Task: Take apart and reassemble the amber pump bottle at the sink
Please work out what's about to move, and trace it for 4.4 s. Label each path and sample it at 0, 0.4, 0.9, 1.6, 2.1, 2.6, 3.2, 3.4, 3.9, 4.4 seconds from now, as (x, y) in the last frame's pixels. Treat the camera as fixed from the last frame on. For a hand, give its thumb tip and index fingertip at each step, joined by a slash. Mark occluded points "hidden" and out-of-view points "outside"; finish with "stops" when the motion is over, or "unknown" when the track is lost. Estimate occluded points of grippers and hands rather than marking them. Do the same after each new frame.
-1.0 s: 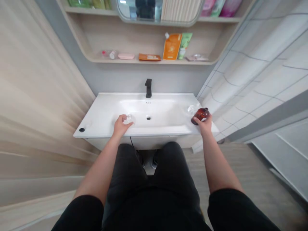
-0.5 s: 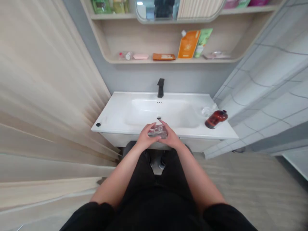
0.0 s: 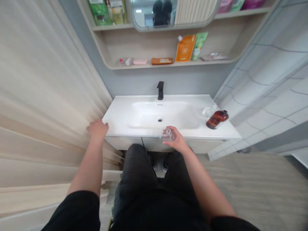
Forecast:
clear square bottle: (167, 135) (170, 136) (165, 140) (164, 143) (163, 145) (163, 147) (165, 147) (163, 149) (166, 149) (166, 144)
white pump head: (110, 123) (112, 122) (151, 131) (161, 139) (164, 141) (164, 143) (165, 143) (165, 145) (167, 144) (163, 138)
left hand: (108, 124)/(102, 123) (117, 122)/(114, 120) (155, 132)/(155, 131) (163, 142)/(167, 134) (165, 143)/(172, 134) (164, 145)/(172, 135) (164, 146)/(171, 137) (165, 147)/(172, 139) (168, 150)/(172, 139) (167, 143)/(161, 134)
right hand: (162, 143)/(166, 128) (164, 142)/(168, 128) (161, 147)/(164, 132) (159, 152)/(162, 134) (159, 157)/(162, 135) (159, 159)/(162, 134) (160, 159)/(162, 137) (159, 160)/(162, 140) (161, 160)/(164, 137) (161, 151)/(166, 131)

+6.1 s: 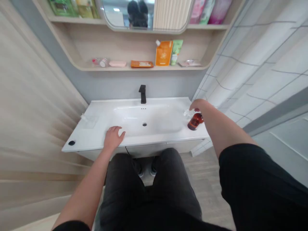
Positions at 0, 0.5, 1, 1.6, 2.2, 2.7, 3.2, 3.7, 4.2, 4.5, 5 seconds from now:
clear square bottle: (187, 114) (170, 114) (141, 130) (144, 129) stops
white pump head: (181, 108) (171, 106) (141, 124) (144, 125) (144, 126) (144, 126) (144, 126) (144, 126) (144, 127) (144, 127) (141, 127)
left hand: (124, 132)/(122, 129) (131, 133)/(129, 126) (143, 140)/(138, 126) (144, 127)/(144, 125) (147, 132)/(144, 126) (147, 132)/(143, 126) (147, 132)/(143, 125) (147, 133)/(143, 126) (148, 133)/(144, 125) (147, 133)/(144, 124) (147, 129)/(144, 126)
right hand: (185, 108)/(192, 109) (171, 107)/(175, 106) (141, 133)/(141, 122) (144, 135)/(146, 125) (143, 137)/(144, 126) stops

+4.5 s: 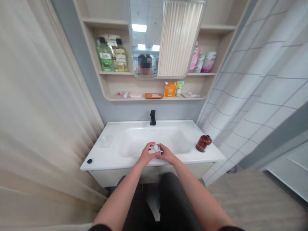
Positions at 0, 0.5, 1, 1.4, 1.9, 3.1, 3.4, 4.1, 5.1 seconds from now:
white pump head: (156, 147) (154, 147) (154, 144) (153, 143) (150, 144) hidden hidden (114, 151) (114, 151)
left hand: (159, 153)/(155, 145) (158, 149)/(156, 146) (157, 146)/(158, 141) (155, 144)/(156, 139) (152, 145)/(151, 142) (116, 150)/(115, 150) (119, 149)/(117, 148) (157, 157)/(153, 148) (156, 158)/(151, 148)

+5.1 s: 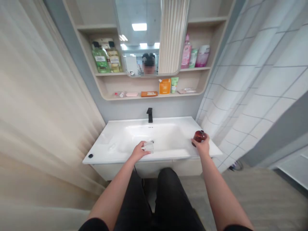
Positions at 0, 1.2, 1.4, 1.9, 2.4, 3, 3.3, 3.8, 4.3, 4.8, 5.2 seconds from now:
amber bottle: (199, 138) (156, 140) (156, 141) (155, 142) stops
clear square bottle: (148, 147) (142, 138) stops
left hand: (151, 153)/(147, 144) (145, 143)/(142, 136) (144, 142)/(141, 136) (145, 145)/(142, 136) (145, 145)/(142, 137) (145, 145)/(141, 136) (145, 144)/(140, 136) (145, 144)/(141, 136) stops
right hand: (191, 139)/(203, 135) (153, 146)/(155, 137) (153, 147)/(155, 138) stops

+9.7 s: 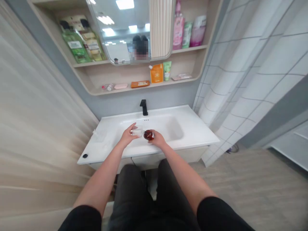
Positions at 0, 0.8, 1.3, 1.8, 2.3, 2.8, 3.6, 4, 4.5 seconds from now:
clear square bottle: (137, 132) (139, 129) (140, 128) (141, 126) (143, 124) (145, 123) (149, 122) (151, 121) (153, 120)
left hand: (140, 137)/(136, 123) (141, 134)/(138, 121) (142, 133)/(140, 120) (143, 132)/(141, 118) (144, 131)/(144, 117) (145, 130)/(146, 115) (148, 128)/(151, 114) (149, 127)/(153, 113) (151, 126)/(156, 113)
right hand: (149, 142)/(148, 131) (148, 142)/(149, 131) (148, 141)/(150, 130) (148, 140)/(150, 130) (148, 139)/(150, 129) (148, 139)/(151, 129) (149, 138)/(152, 128) stops

